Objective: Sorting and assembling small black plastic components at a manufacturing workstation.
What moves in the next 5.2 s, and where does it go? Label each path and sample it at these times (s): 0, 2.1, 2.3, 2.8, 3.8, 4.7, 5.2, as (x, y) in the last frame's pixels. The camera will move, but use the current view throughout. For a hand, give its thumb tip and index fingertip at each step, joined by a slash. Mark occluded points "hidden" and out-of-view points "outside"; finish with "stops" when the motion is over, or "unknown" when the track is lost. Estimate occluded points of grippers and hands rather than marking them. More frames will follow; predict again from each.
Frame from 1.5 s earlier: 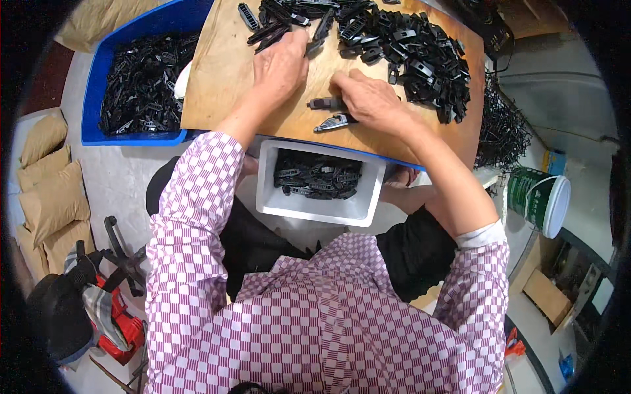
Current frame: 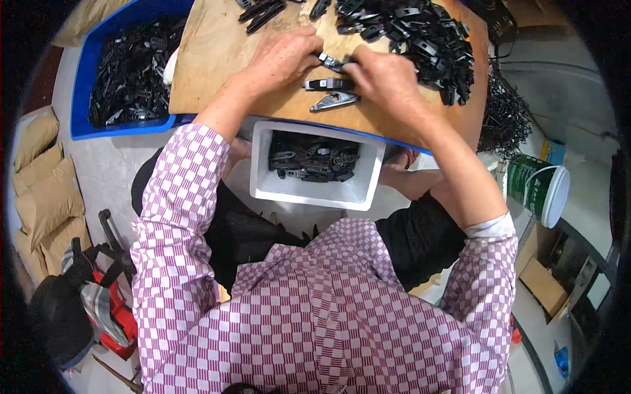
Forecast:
black plastic clip: hidden hidden hidden hidden (305, 47) (326, 62) (331, 68)
small black plastic cap: hidden hidden hidden hidden (363, 58) (361, 83) (350, 67)
left hand: (315, 59)/(314, 49) (302, 79)/(299, 69) (302, 82)/(299, 74) (303, 85)/(299, 78) (284, 57)/(283, 51) (310, 63)/(313, 51) (312, 67)/(311, 60)
right hand: (344, 69)/(359, 66) (350, 75)/(356, 66) (340, 77)/(346, 67) (323, 86)/(331, 77) (365, 59)/(366, 49) (369, 77)/(372, 65) (352, 70)/(361, 62)

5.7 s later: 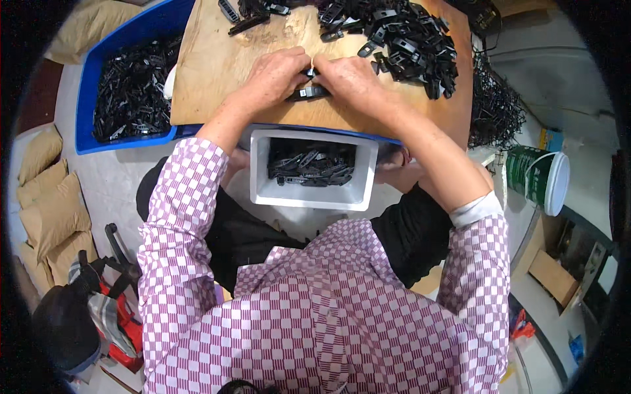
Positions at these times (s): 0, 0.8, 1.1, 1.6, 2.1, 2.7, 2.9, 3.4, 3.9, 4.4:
black plastic clip: (310, 72) (319, 109) (319, 109) (319, 109) (319, 109) (319, 109) (319, 109) (319, 109) (319, 109) hidden
black plastic clip: hidden (306, 11) (305, 58) (314, 82) (324, 83) (316, 76) (326, 84) (306, 115) stops
black plastic clip: hidden hidden hidden hidden hidden hidden hidden hidden (307, 18) (299, 62)
small black plastic cap: hidden (359, 50) (352, 83) (354, 82) (356, 80) hidden hidden hidden hidden hidden
small black plastic cap: hidden hidden hidden hidden hidden hidden hidden hidden (348, 58) (337, 88)
left hand: (305, 80)/(303, 73) (306, 19)/(297, 10) (289, 54)/(292, 60) (308, 69)/(316, 59) (307, 77)/(309, 68) (309, 80)/(305, 73) (309, 76)/(310, 64) (326, 32)/(329, 18) (296, 27)/(294, 15) (283, 79)/(287, 68)
right hand: (313, 79)/(325, 69) (363, 68)/(364, 64) (355, 78)/(352, 76) (355, 83)/(357, 76) (353, 87)/(362, 77) (322, 89)/(335, 81) (338, 68)/(344, 61) (367, 57)/(361, 45) (352, 62)/(355, 54) (346, 94)/(345, 88)

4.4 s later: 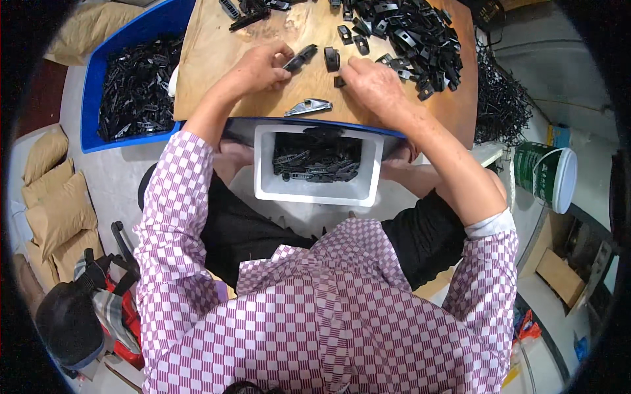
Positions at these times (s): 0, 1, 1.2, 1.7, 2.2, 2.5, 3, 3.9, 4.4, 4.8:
black plastic clip: (309, 106) (309, 106) (309, 106) (309, 106) (309, 106) (309, 106) (309, 106) (309, 106) (309, 106) (316, 121)
black plastic clip: (301, 57) (318, 76) (317, 79) (315, 76) (318, 100) stops
black plastic clip: hidden hidden hidden hidden (250, 18) (278, 30) (311, 56) (308, 60) (300, 58) (314, 88)
small black plastic cap: hidden hidden hidden hidden (338, 33) (346, 33) (343, 42) (337, 60) hidden hidden
left hand: (286, 75)/(290, 63) (308, 79)/(303, 72) (308, 82)/(303, 76) (307, 83)/(303, 77) (248, 27)/(242, 18) (275, 46)/(276, 37) (302, 68)/(304, 59) (299, 68)/(296, 61) (298, 64)/(294, 58) (303, 69)/(301, 60)
right hand: (350, 87)/(348, 81) (346, 80)/(349, 70) (346, 87)/(348, 77) (339, 87)/(347, 77) (329, 43)/(343, 34) (351, 37)/(355, 30) (362, 69)/(356, 61) (343, 65)/(347, 56) (318, 64)/(325, 55) (371, 67)/(377, 59)

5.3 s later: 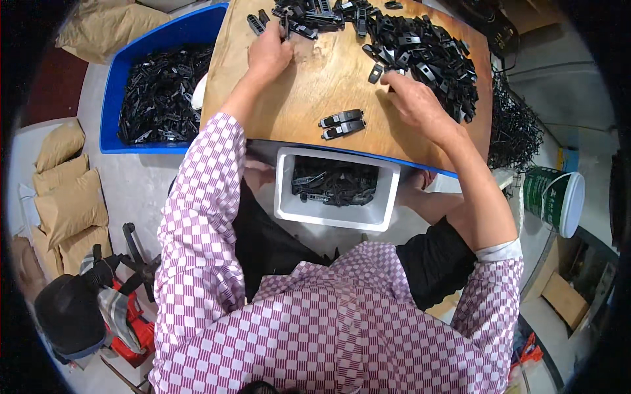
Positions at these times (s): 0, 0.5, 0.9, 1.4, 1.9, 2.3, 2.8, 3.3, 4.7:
black plastic clip: (285, 27) (311, 74) (302, 79) (346, 90) (346, 91) (334, 86) (338, 104) stops
black plastic clip: hidden hidden hidden hidden hidden hidden (266, 29) (277, 39) (346, 83)
small black plastic cap: hidden hidden (381, 106) (376, 90) (364, 90) hidden hidden hidden hidden
small black plastic cap: hidden hidden hidden hidden hidden hidden hidden (370, 88) (360, 79)
left hand: (293, 39)/(279, 34) (307, 78)/(305, 88) (285, 75)/(286, 68) (333, 88)/(335, 77) (331, 90)/(330, 82) (327, 90)/(327, 82) (259, 40)/(261, 20) (279, 53)/(275, 46) (331, 84)/(331, 77)
right hand: (391, 94)/(389, 84) (373, 110)/(374, 106) (383, 106)/(381, 92) (374, 98)/(383, 87) (366, 96)/(374, 89) (341, 92)/(351, 88) (384, 84)/(375, 75) (370, 90)/(373, 79) (365, 84)/(371, 76)

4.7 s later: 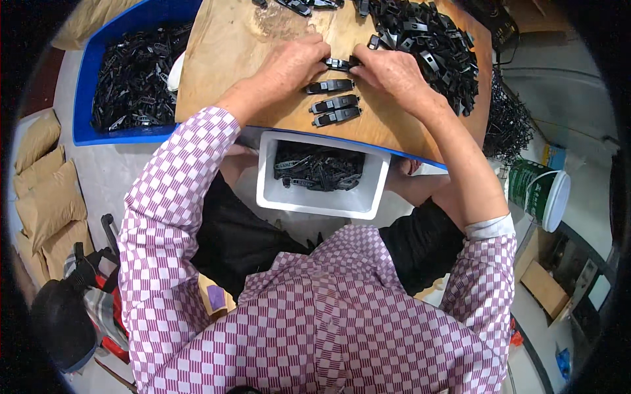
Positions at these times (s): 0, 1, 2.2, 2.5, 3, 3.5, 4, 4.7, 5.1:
black plastic clip: hidden hidden (327, 80) (341, 79) (363, 80) (368, 88) (348, 105) (351, 113) (338, 110)
bunch of long black plastic parts: (308, 5) outside (309, 40) stops
small black plastic cap: hidden hidden hidden hidden hidden hidden (388, 108) (365, 109) hidden
left hand: (322, 64)/(322, 57) outside (311, 70)/(307, 54) (323, 94)/(324, 81) (347, 92)/(347, 81) (361, 98)/(348, 85) (326, 103)/(330, 90) (333, 110)/(330, 101) (327, 107)/(324, 100)
right hand: (358, 67)/(366, 58) outside (363, 20)/(358, 5) (380, 40)/(372, 25) (354, 101)/(352, 93) (403, 89)/(403, 79) (396, 108)/(393, 96) (366, 119)/(378, 111) (347, 116)/(352, 106)

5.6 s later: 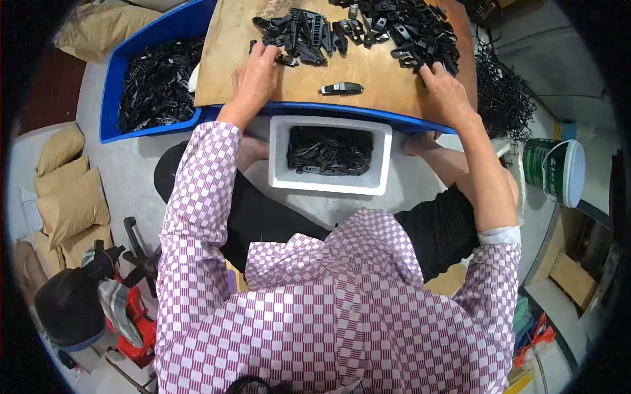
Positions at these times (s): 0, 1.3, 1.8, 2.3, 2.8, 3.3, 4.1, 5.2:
black plastic clip: (284, 60) (327, 69) (347, 76) (342, 76) hidden hidden hidden hidden
black plastic clip: hidden hidden hidden hidden hidden hidden (329, 53) (335, 78)
small black plastic cap: hidden (387, 80) (369, 69) (355, 76) hidden hidden hidden hidden
small black plastic cap: hidden hidden hidden hidden hidden (399, 66) (394, 72) (388, 77)
left hand: (281, 66)/(279, 55) (325, 61)/(335, 54) (334, 75)/(335, 65) (330, 77)/(328, 69) (335, 63)/(336, 53) (340, 59)/(341, 51) (319, 62)/(317, 50) (321, 83)/(322, 73)
right hand: (427, 85)/(426, 74) (389, 86)/(392, 75) (371, 77)/(377, 68) (350, 81)/(358, 72) (379, 90)/(376, 75) (408, 70)/(403, 60) (398, 65)/(392, 54) (396, 90)/(388, 72)

